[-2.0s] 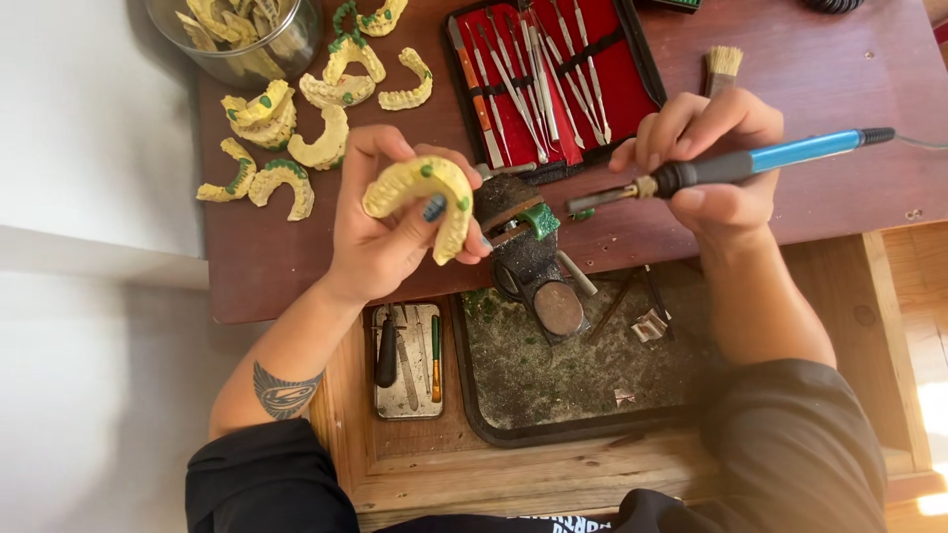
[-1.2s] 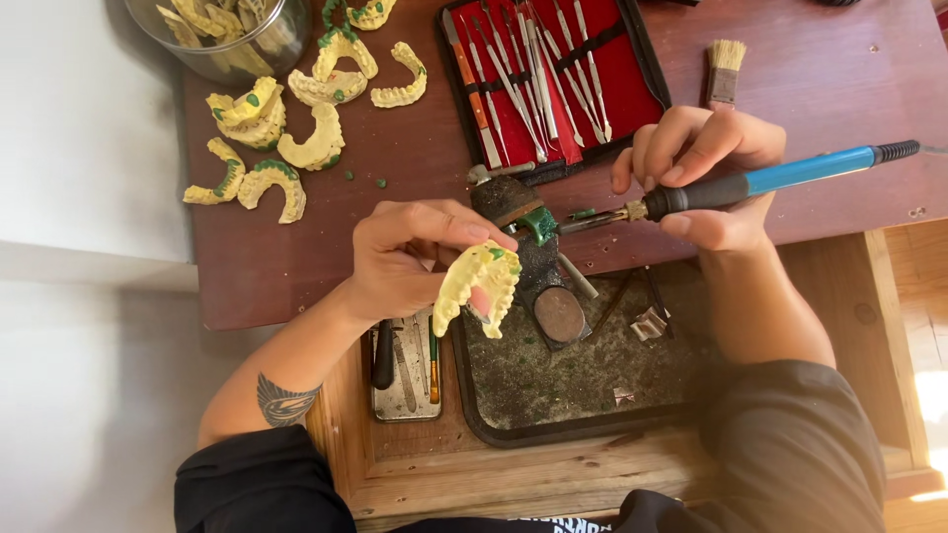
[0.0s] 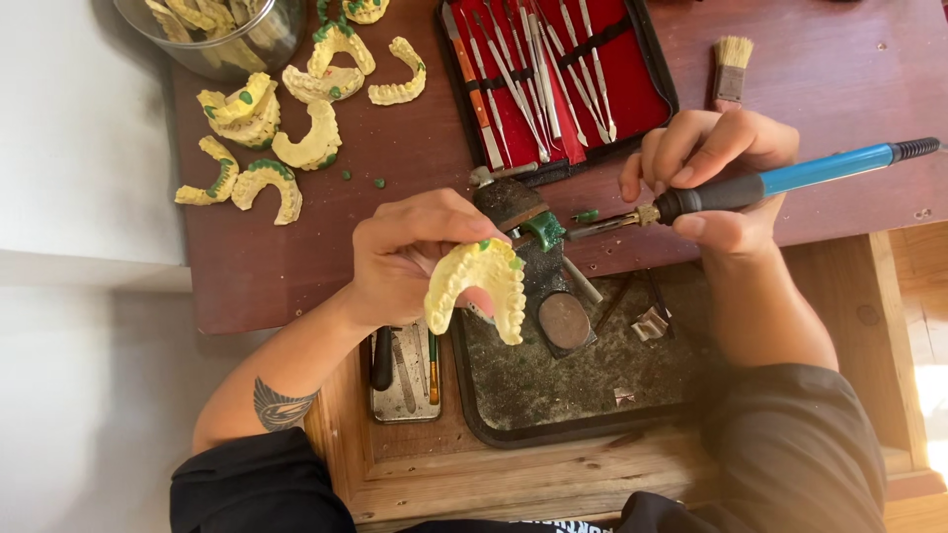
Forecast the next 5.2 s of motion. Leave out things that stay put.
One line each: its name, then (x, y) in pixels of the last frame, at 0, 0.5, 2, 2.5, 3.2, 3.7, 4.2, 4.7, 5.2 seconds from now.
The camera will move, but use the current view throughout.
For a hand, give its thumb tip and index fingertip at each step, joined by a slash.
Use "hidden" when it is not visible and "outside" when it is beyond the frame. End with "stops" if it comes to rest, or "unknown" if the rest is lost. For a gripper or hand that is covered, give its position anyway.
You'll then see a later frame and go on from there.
blue soldering iron: (752, 187) (719, 218) (706, 231) (706, 232) (705, 232) (706, 232) (705, 233) (705, 232) (718, 221)
right hand: (681, 221)/(694, 183) (668, 249)/(684, 205) (652, 268)/(672, 223) (653, 267)/(674, 226) (649, 266)/(674, 224) (652, 264)/(677, 221) (650, 266)/(675, 224) (653, 265)/(676, 223) (664, 254)/(687, 212)

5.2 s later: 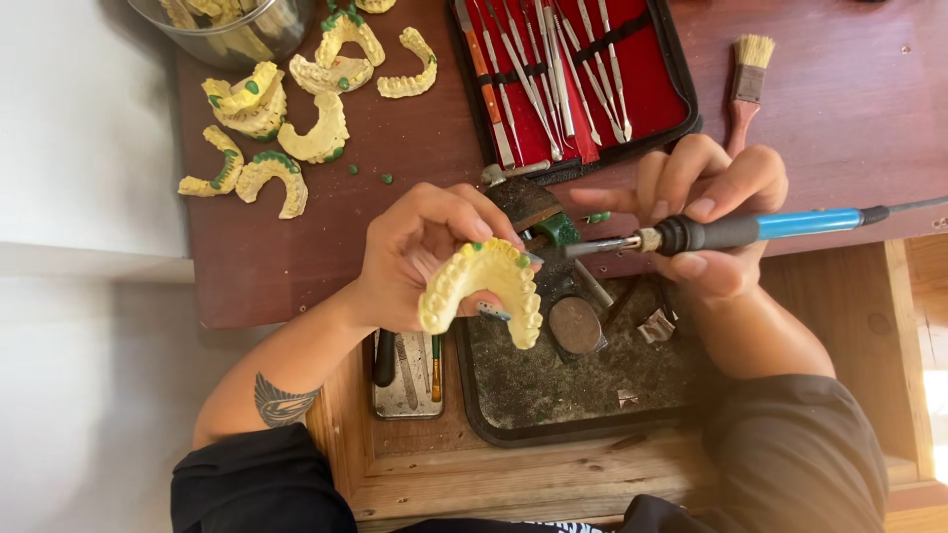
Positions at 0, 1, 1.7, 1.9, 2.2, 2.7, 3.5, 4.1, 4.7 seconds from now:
blue soldering iron: (741, 230) (768, 191) (769, 190) (768, 190) (769, 194) (730, 232) stops
left hand: (494, 307)/(480, 236) (487, 300)/(493, 235) (487, 279)/(496, 204) (484, 289)/(503, 211) (479, 282)/(499, 221) (472, 283)/(489, 223) stops
right hand: (682, 261)/(709, 219) (696, 217)/(712, 182) (698, 218)/(713, 184) (695, 217)/(710, 184) (710, 220)/(720, 186) (673, 266)/(688, 222) stops

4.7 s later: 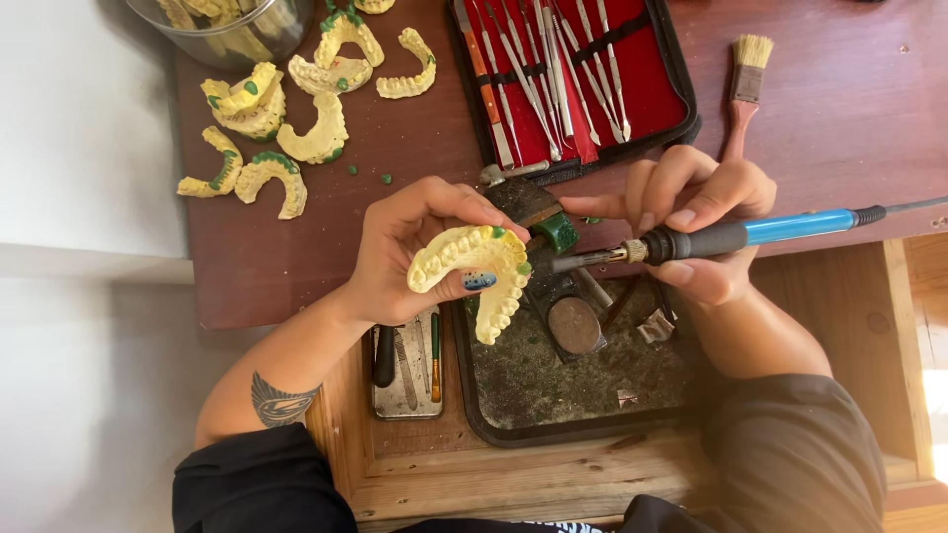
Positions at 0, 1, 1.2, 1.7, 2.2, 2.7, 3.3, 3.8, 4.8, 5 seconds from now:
yellow dental cast with green wax spots: (489, 253) (489, 253) (489, 254) (485, 267) (499, 280) (510, 294) (514, 295) (517, 296) (495, 272) (493, 270)
blue soldering iron: (729, 235) (729, 234) (729, 235) (774, 190) (765, 186) (766, 186) (766, 187) (740, 235) stops
left hand: (470, 283)/(488, 224) (472, 283)/(490, 223) (472, 281)/(490, 225) (493, 289)/(502, 236) (510, 302)/(497, 251) (516, 312)/(497, 269) (521, 314)/(496, 273) (531, 316)/(495, 290) (505, 284)/(491, 263) (504, 284)/(492, 259)
right hand: (670, 268)/(689, 227) (672, 269)/(689, 225) (671, 267)/(692, 226) (711, 221)/(722, 187) (696, 215)/(710, 185) (696, 213)/(710, 183) (693, 214)/(711, 183) (676, 265)/(696, 223) stops

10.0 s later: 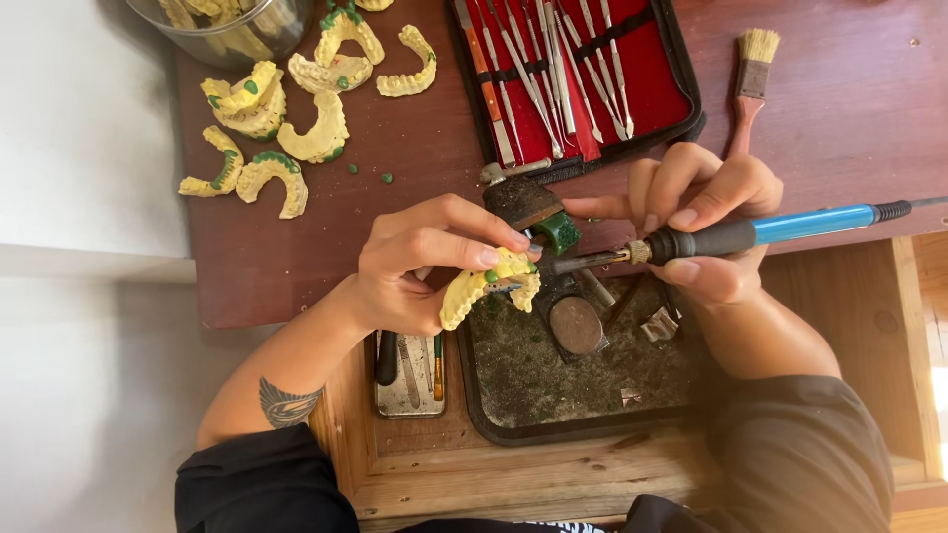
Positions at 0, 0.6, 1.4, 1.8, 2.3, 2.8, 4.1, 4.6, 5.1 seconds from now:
blue soldering iron: (738, 235) (739, 236) (739, 237) (739, 237) (765, 213) (770, 189) (747, 236) (737, 243) (734, 243)
left hand: (499, 286)/(491, 266) (497, 285)/(492, 264) (498, 284)/(490, 265) (499, 286)/(490, 263) (495, 300)/(480, 254) (484, 275)/(494, 257) (488, 277)/(501, 246) stops
right hand: (675, 267)/(692, 226) (674, 265)/(699, 226) (676, 265)/(699, 226) (675, 267)/(697, 229) (705, 234)/(725, 199) (699, 219)/(718, 182) (687, 268)/(709, 226) (679, 276)/(695, 235) (674, 276)/(694, 235)

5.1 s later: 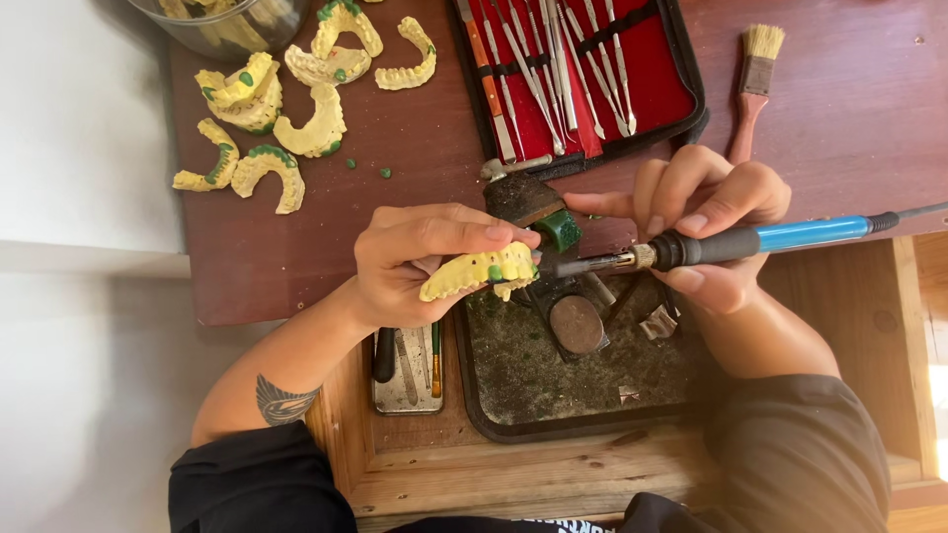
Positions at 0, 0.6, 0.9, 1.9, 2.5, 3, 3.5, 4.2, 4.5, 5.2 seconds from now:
yellow dental cast with green wax spots: (483, 269) (484, 270) (483, 269) (483, 271) (483, 269) (482, 271) (482, 271) (485, 284) (489, 301) (480, 280)
blue soldering iron: (741, 243) (741, 244) (742, 241) (740, 241) (741, 240) (742, 240) (740, 239) (749, 232) (752, 230) (789, 177)
left hand: (494, 268)/(499, 244) (496, 269)/(502, 245) (495, 272)/(500, 246) (496, 269)/(502, 245) (496, 267)/(502, 247) (495, 271)/(500, 248) (493, 271)/(502, 247) (486, 290)/(504, 261) (491, 296)/(508, 276) (495, 298)/(500, 247)
right hand: (679, 276)/(700, 234) (678, 276)/(701, 234) (677, 274)/(701, 232) (677, 273)/(698, 231) (678, 273)/(697, 231) (677, 271)/(700, 228) (677, 273)/(698, 231) (688, 261)/(709, 222) (694, 258)/(712, 219) (730, 204)/(740, 165)

